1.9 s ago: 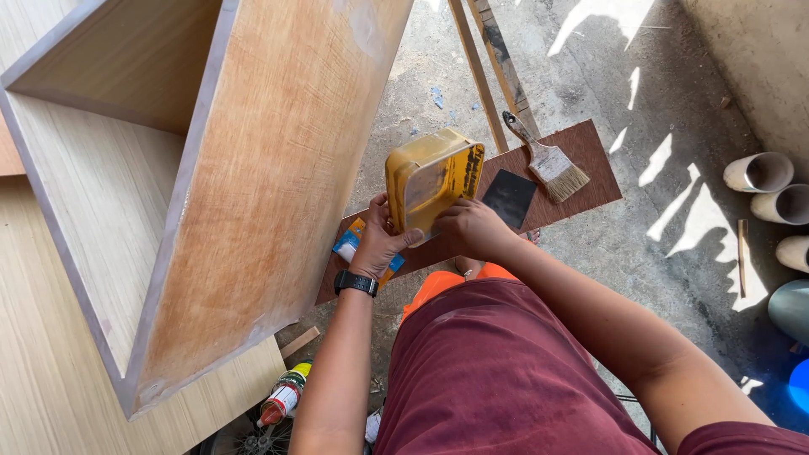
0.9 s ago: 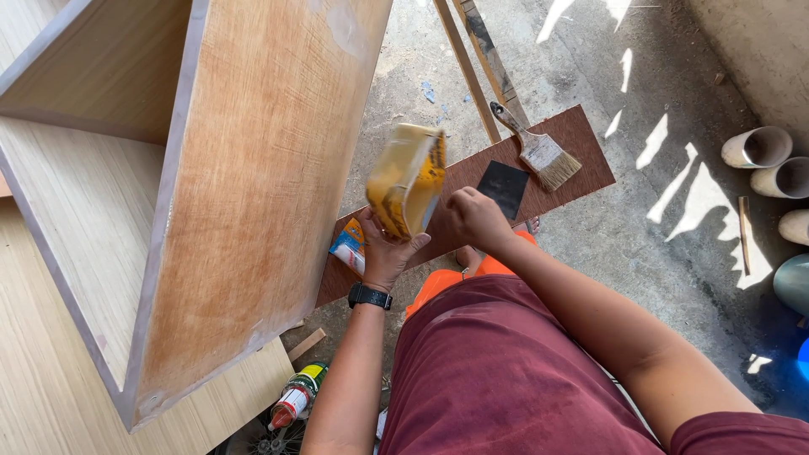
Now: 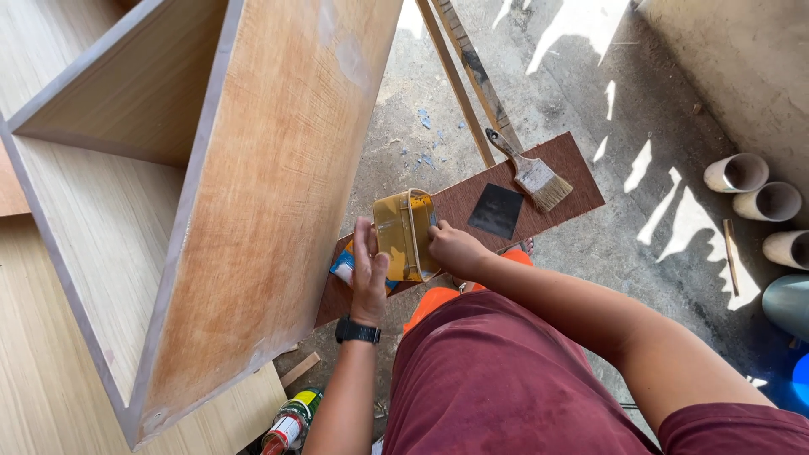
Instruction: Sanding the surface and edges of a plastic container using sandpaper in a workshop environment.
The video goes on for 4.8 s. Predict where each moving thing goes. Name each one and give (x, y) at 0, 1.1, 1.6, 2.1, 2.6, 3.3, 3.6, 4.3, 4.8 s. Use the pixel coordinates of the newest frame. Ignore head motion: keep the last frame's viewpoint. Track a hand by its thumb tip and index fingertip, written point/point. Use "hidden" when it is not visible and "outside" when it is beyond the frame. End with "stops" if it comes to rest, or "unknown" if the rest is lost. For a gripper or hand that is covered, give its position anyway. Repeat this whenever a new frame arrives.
left hand: (385, 253)/(360, 219) (422, 233)/(391, 197) (422, 234)/(391, 197) (419, 230)/(387, 194) stops
right hand: (444, 246)/(444, 251) (426, 248)/(430, 250) (423, 239)/(426, 241) (437, 213)/(434, 213) (445, 158)/(441, 166) (438, 244)/(438, 232) (439, 250)/(439, 236) (430, 222)/(428, 216) (445, 181)/(447, 175)

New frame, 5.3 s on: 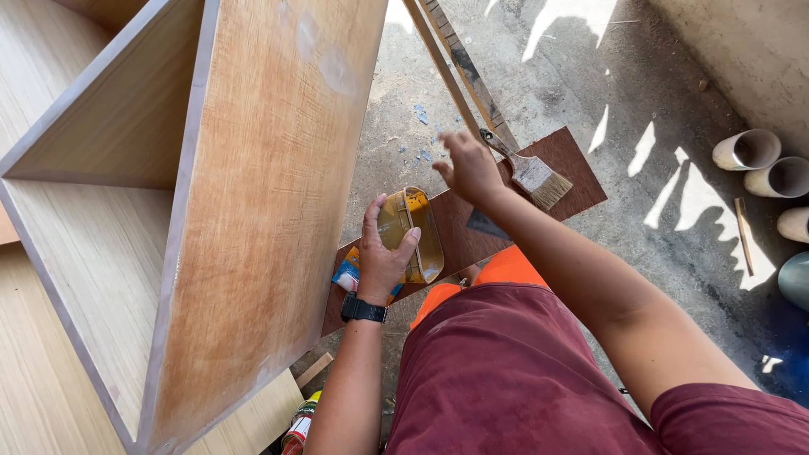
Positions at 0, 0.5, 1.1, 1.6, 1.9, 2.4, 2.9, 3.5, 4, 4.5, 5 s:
yellow plastic container: (410, 234) (408, 233) (409, 234) (410, 232) (410, 232) (408, 232) (407, 233) (408, 232) (409, 236) (414, 195) (456, 193)
wide paintbrush: (530, 172) (530, 172) (530, 172) (530, 172) (530, 172) (530, 172) (530, 172) (530, 172) (530, 172) (525, 176) (534, 195)
left hand: (417, 233)/(385, 198) (417, 232)/(384, 196) (417, 232)/(384, 196) (418, 230)/(385, 196) (417, 230)/(384, 195) (418, 229)/(384, 195) (416, 228)/(382, 193) (416, 229)/(382, 195) (422, 244)/(379, 197) (430, 226)/(359, 185) (475, 216)/(406, 171)
right hand: (436, 168)/(441, 143) (435, 231)/(436, 233) (426, 221)/(425, 218) (439, 179)/(441, 172) (436, 144)/(443, 144) (435, 213)/(433, 215) (430, 207)/(427, 204) (437, 206)/(427, 188) (493, 158)/(504, 132) (502, 174)/(513, 151) (477, 182)/(469, 178)

